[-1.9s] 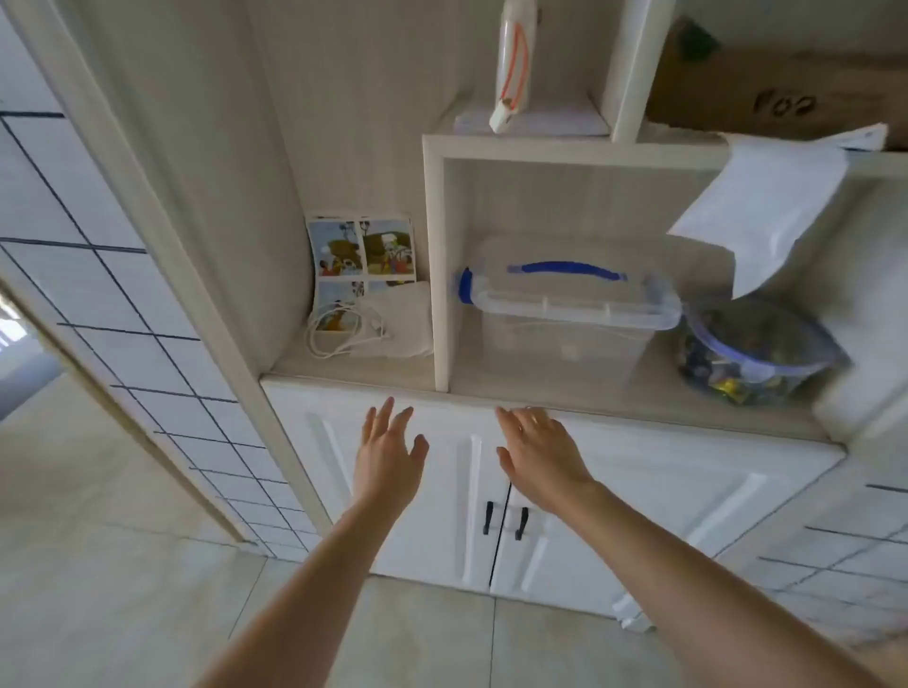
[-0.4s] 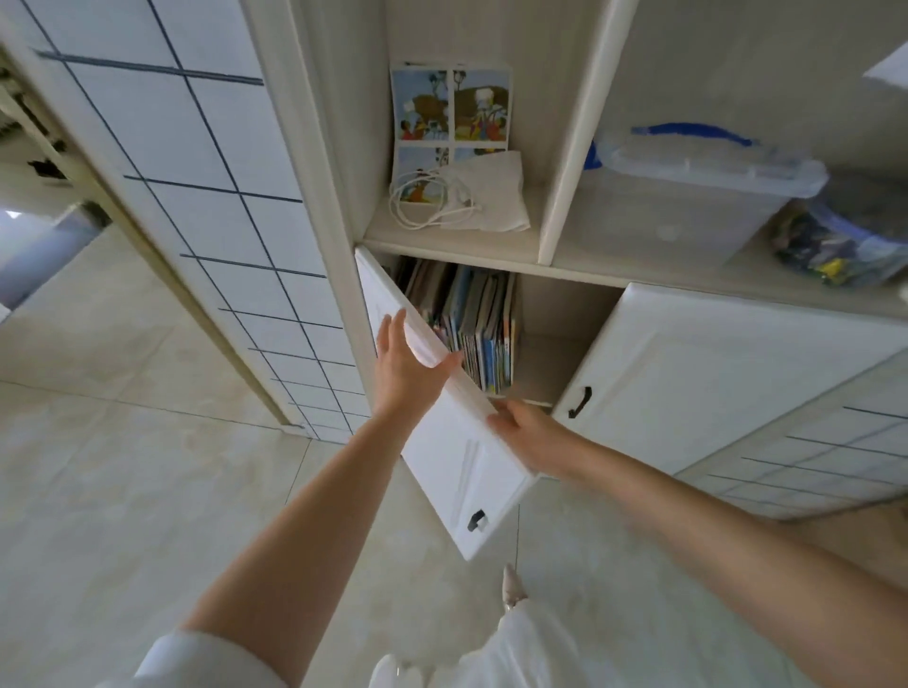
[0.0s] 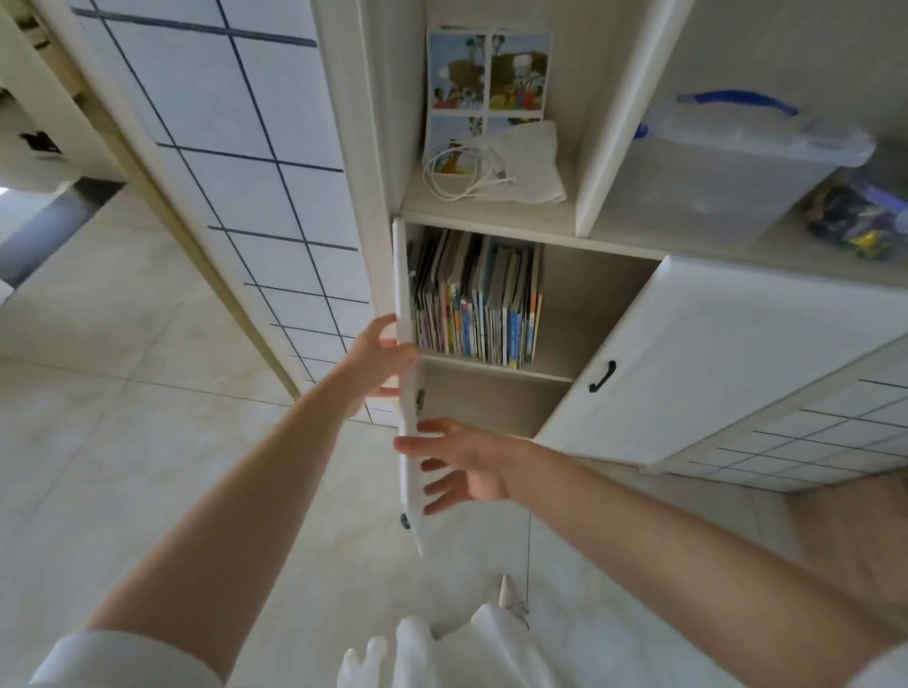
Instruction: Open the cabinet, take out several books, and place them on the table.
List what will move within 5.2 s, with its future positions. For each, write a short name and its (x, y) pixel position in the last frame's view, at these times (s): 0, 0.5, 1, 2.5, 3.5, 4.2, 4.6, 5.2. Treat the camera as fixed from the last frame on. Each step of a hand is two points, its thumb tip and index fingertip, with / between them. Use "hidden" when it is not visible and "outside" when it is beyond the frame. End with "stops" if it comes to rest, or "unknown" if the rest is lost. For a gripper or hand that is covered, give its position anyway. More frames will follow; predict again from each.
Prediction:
white cabinet door with black handle: (409, 400) (355, 376) (350, 388) (282, 403) stops
book stack with yellow English textbook: (525, 309) (525, 309) (525, 309) (535, 298) (537, 318) (519, 353) (515, 357) (537, 378)
left hand: (420, 356)/(402, 318) (316, 343)/(317, 329) (325, 324)/(336, 301) (535, 338)/(511, 311) (545, 354)/(523, 343) (513, 390)/(499, 364) (506, 389)/(489, 373) (514, 400)/(478, 382)
right hand: (391, 452)/(410, 431) (234, 413)/(276, 407) (332, 439)/(353, 409) (521, 295)/(536, 285) (523, 332)/(529, 329) (532, 329)/(521, 306) (535, 345)/(528, 325) (563, 357)/(551, 341)

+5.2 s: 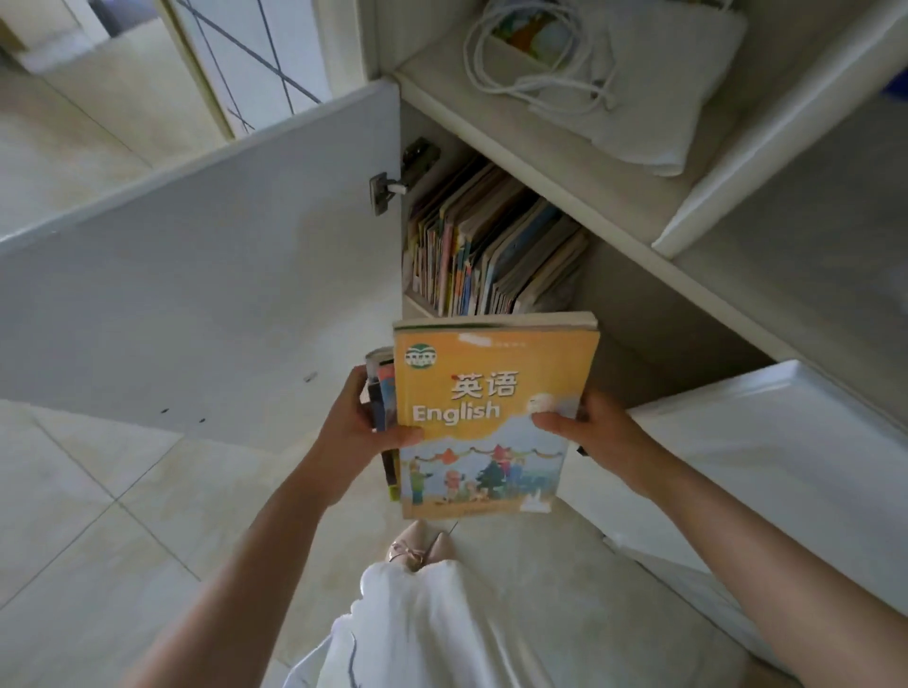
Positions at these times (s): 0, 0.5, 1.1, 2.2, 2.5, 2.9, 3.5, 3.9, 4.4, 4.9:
book stack with yellow English textbook: (485, 418) (405, 453) outside outside outside hidden hidden hidden hidden outside
left hand: (423, 436)/(401, 381) (268, 547)/(253, 495) outside unknown
right hand: (531, 415)/(537, 379) (434, 448)/(436, 423) outside unknown

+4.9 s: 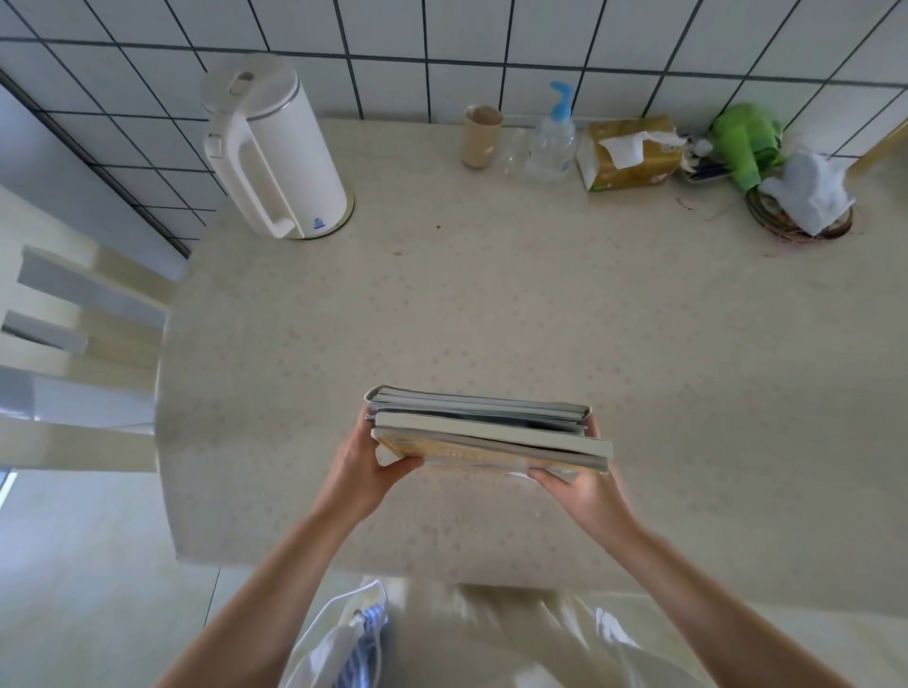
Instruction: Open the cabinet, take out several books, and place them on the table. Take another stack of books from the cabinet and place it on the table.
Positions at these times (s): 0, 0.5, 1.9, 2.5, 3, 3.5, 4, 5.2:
book stack with yellow English textbook: (487, 433) (475, 391) (451, 367) (440, 349) (440, 349) hidden hidden hidden
left hand: (419, 461)/(398, 418) (422, 407)/(404, 366) (429, 353)/(428, 331) (585, 494)/(598, 483) outside outside unknown
right hand: (526, 471)/(548, 421) (524, 405)/(542, 362) (511, 382)/(516, 352) (641, 601)/(661, 580) outside outside unknown

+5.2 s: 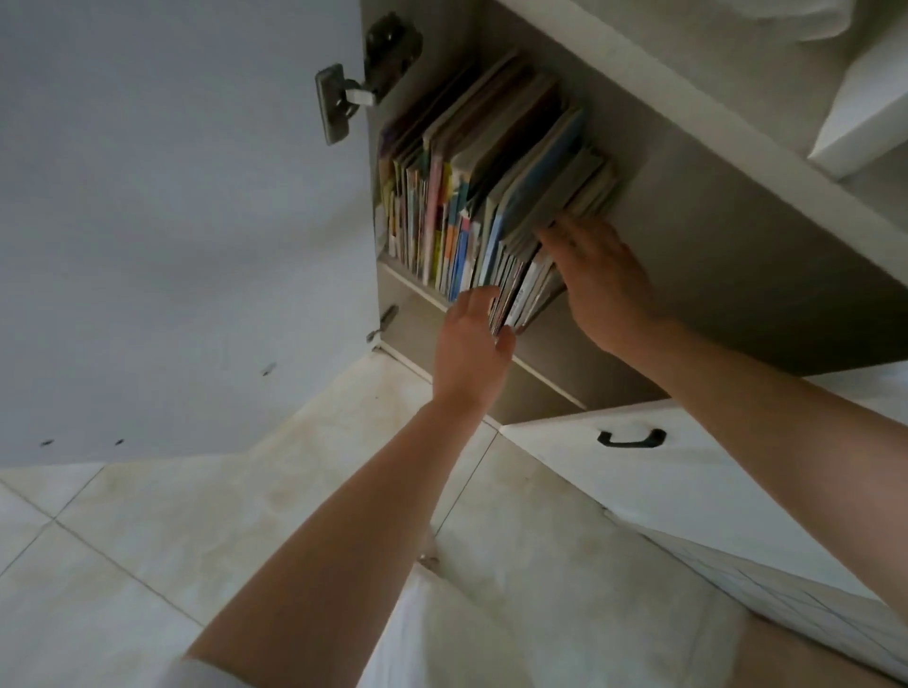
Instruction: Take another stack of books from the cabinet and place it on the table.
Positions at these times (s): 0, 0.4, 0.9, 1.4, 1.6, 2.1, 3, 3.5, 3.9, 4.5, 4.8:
book stack with blue cartoon chicken picture book: (550, 244) (551, 241) (556, 241) (565, 244) (559, 252) (525, 299) (489, 325) (474, 362) (430, 468) outside outside
left hand: (505, 325)/(498, 287) (520, 322)/(502, 272) (529, 323)/(499, 268) (539, 306)/(508, 280) (533, 307)/(501, 284) (515, 373)/(477, 333) (460, 378)/(455, 329) (443, 415)/(433, 365) (383, 502)/(348, 456) outside unknown
right hand: (578, 292)/(542, 224) (564, 282)/(547, 225) (570, 281)/(540, 218) (574, 287)/(547, 233) (567, 284)/(534, 234) (522, 339)/(489, 297) (536, 350)/(541, 281) (521, 369)/(531, 307) (489, 438)/(490, 393) outside unknown

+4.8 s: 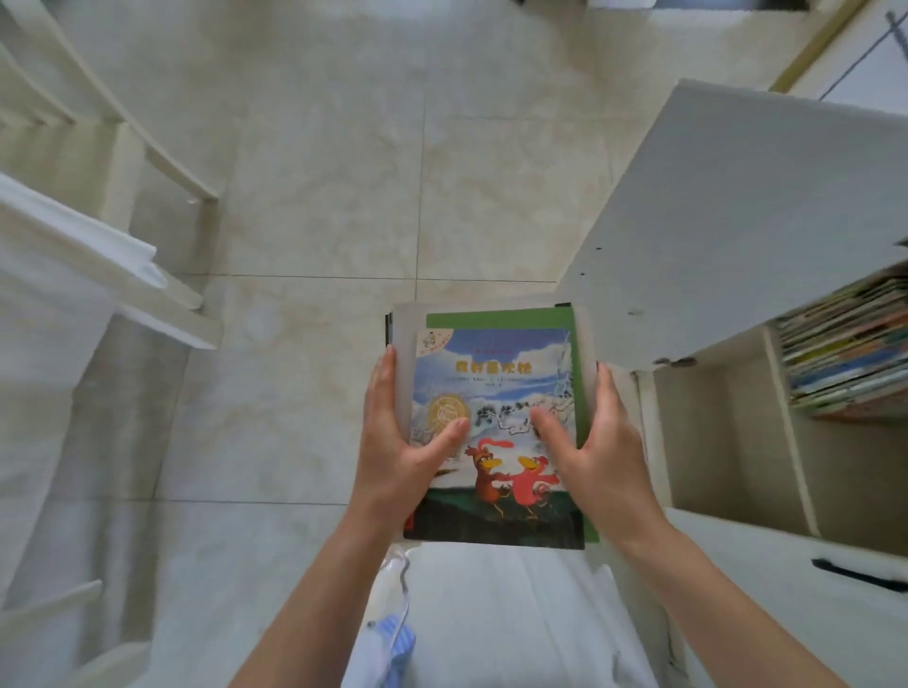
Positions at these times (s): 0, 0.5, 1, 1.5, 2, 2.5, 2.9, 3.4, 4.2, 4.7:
book stack with blue cartoon chicken picture book: (491, 426) (213, 514) outside outside outside outside outside outside outside outside
left hand: (473, 417)/(398, 343) (57, 578)/outside outside outside outside outside outside outside outside outside
right hand: (530, 409)/(581, 356) (156, 514)/(177, 417) outside outside outside outside outside outside outside outside

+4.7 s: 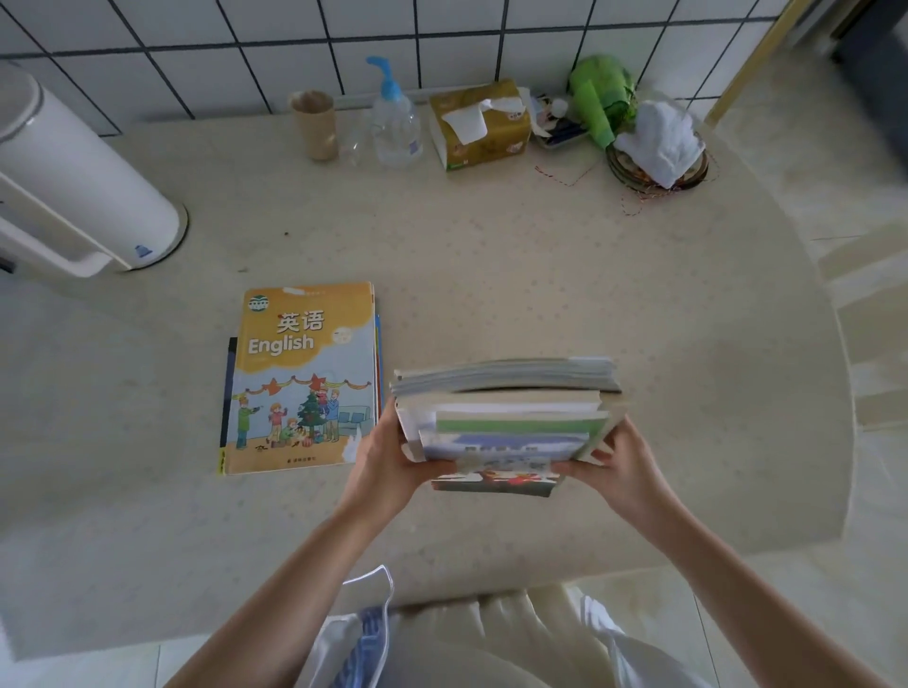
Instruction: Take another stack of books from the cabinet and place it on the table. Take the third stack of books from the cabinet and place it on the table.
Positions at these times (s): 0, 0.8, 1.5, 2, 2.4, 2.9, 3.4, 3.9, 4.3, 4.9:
book stack with blue cartoon chicken picture book: (504, 426) (317, 364) (323, 381) (316, 380) (298, 376) (298, 376) (298, 376) hidden hidden hidden
left hand: (458, 465)/(434, 411) (250, 362)/(241, 362) (246, 374)/(205, 359) (250, 384)/(222, 368) (305, 426)/(287, 389) (452, 506)/(466, 471) outside outside unknown
right hand: (551, 470)/(571, 417) (324, 358)/(351, 356) (332, 390)/(351, 369) (326, 413)/(355, 359) (400, 432)/(411, 384) (526, 546)/(549, 502) outside outside unknown

